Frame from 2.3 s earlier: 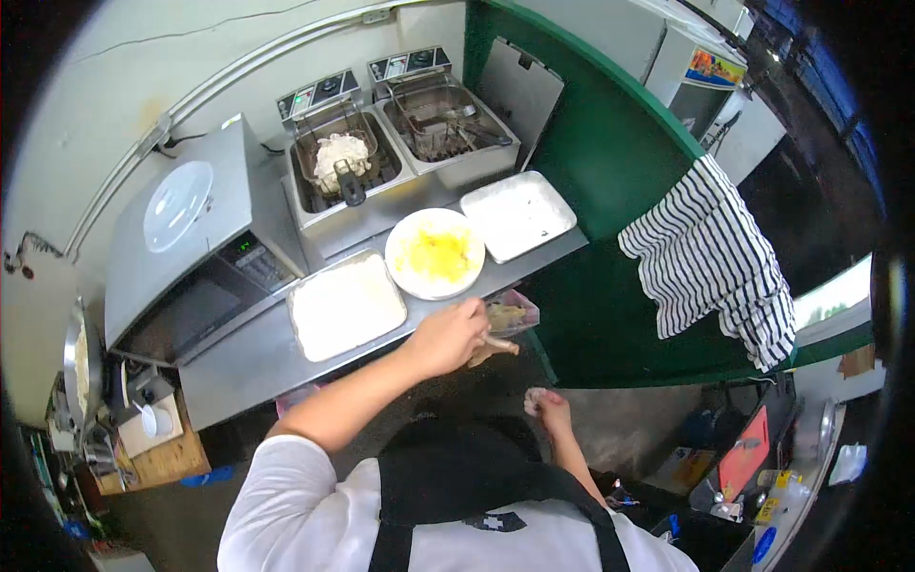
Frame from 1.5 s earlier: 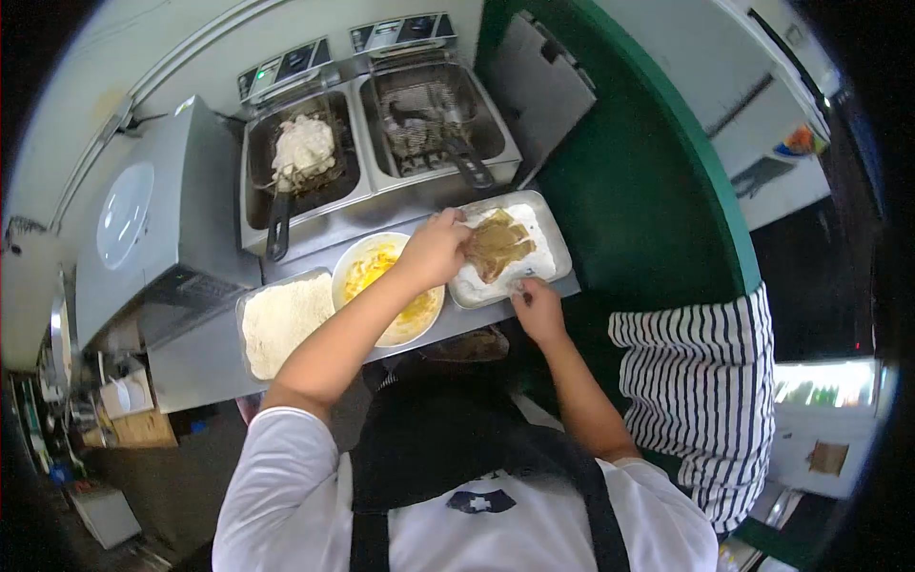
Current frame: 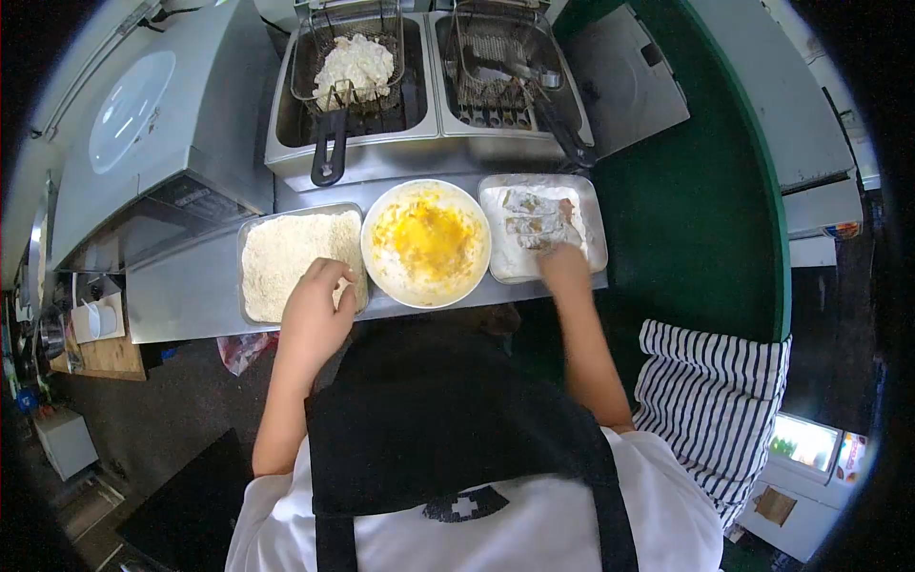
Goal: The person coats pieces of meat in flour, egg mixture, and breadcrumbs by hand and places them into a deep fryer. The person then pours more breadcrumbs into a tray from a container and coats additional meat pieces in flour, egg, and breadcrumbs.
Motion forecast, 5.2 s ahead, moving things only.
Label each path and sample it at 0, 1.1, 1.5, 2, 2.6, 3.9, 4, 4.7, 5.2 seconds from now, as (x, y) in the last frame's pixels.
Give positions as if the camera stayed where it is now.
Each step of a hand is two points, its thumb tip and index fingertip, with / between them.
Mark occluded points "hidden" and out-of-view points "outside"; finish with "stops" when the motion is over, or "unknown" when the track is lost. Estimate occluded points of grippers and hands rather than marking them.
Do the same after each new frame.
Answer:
raw meat piece: (542, 223) (548, 226) (551, 233) (551, 233) (551, 233) (582, 237) (584, 238) (404, 248) (415, 263)
metal tray of flour: (542, 227) (542, 227) (542, 227) (553, 242) stops
left hand: (347, 290)/(346, 277) (369, 312)/(368, 306) (374, 321)/(374, 312) (397, 276)/(390, 246) (408, 260)/(388, 228) (393, 263)/(381, 238) (378, 268)/(368, 244) (378, 308)/(372, 273) (396, 308)/(397, 284)
right hand: (539, 254)/(554, 253) (513, 228)/(509, 213) (495, 232)/(491, 225) (518, 276)/(508, 267) (540, 286)/(545, 279) (603, 246)/(594, 223) (609, 251)/(600, 225) (425, 274)/(411, 250) (440, 246)/(430, 237)

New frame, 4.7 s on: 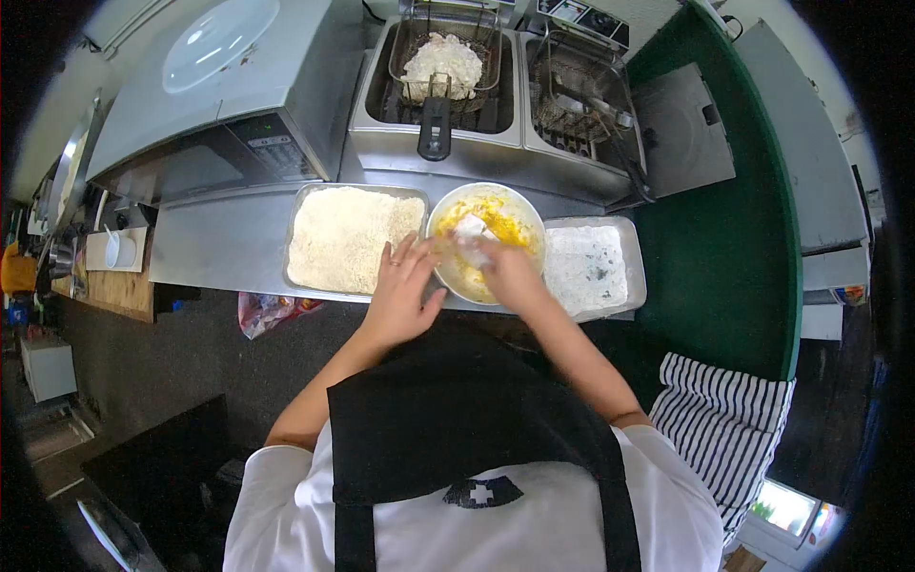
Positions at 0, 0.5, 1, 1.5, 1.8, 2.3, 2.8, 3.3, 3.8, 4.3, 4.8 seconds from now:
raw meat piece: (473, 240) (472, 259) (471, 255) (473, 254) (477, 256) (474, 265) (476, 252) (474, 255) (477, 255) (496, 230) (457, 250)
left hand: (438, 291)/(441, 256) (448, 297)/(456, 274) (448, 291)/(456, 280) (447, 294)/(458, 279) (450, 293)/(456, 281) (448, 292)/(458, 279) (449, 293)/(458, 280) (454, 294)/(459, 279) (441, 301)/(450, 284) (492, 242)/(472, 224) (443, 244)/(427, 238)
right hand: (487, 269)/(476, 244) (497, 249)/(488, 239) (476, 259)/(471, 249) (494, 236)/(488, 224) (507, 242)/(505, 236) (465, 235)/(458, 230) (484, 239)/(475, 226) (491, 262)/(489, 261) (516, 227)/(509, 216) (524, 238)/(514, 224) (483, 273)/(479, 261)

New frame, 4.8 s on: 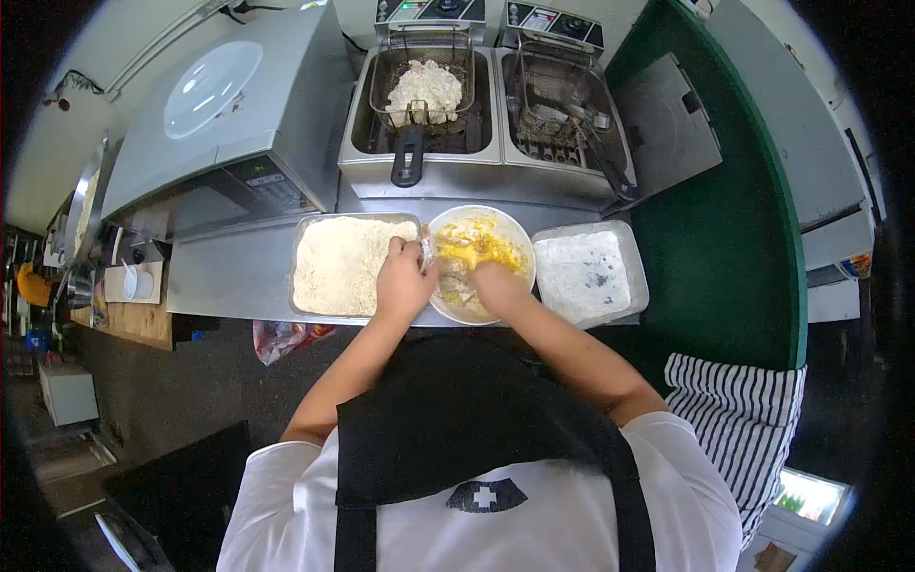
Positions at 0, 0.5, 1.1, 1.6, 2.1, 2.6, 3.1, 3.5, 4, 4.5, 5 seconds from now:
raw meat piece: (449, 269) (450, 262) (449, 267) (452, 269) (453, 267) (489, 250) (327, 233) (204, 248) (188, 262) stops
left hand: (433, 264)/(418, 260) (427, 264)/(419, 256) (427, 261)/(419, 255) (428, 262)/(421, 254) (436, 259)/(426, 257) (504, 271)/(500, 269) (305, 291)/(306, 279) (264, 295)/(264, 284) (289, 273)/(280, 246) (285, 275)/(278, 249) (285, 274)/(274, 250)
right hand: (478, 290)/(474, 278) (452, 289)/(442, 280) (462, 279)/(459, 268) (457, 311)/(445, 304) (480, 293)/(478, 269) (502, 272)/(505, 238) (524, 253)/(528, 213) (328, 260)/(335, 221) (364, 299)/(381, 261) (371, 279)/(387, 264) (326, 267)/(319, 243)

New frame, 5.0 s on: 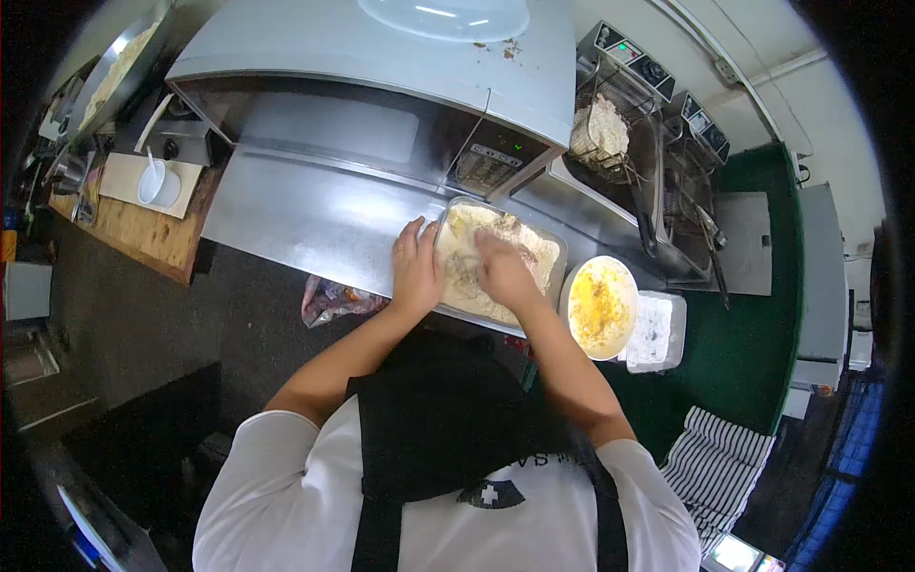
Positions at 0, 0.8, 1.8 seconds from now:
right hand: (486, 264)/(483, 235) (453, 257)/(457, 216) (492, 285)/(477, 274)

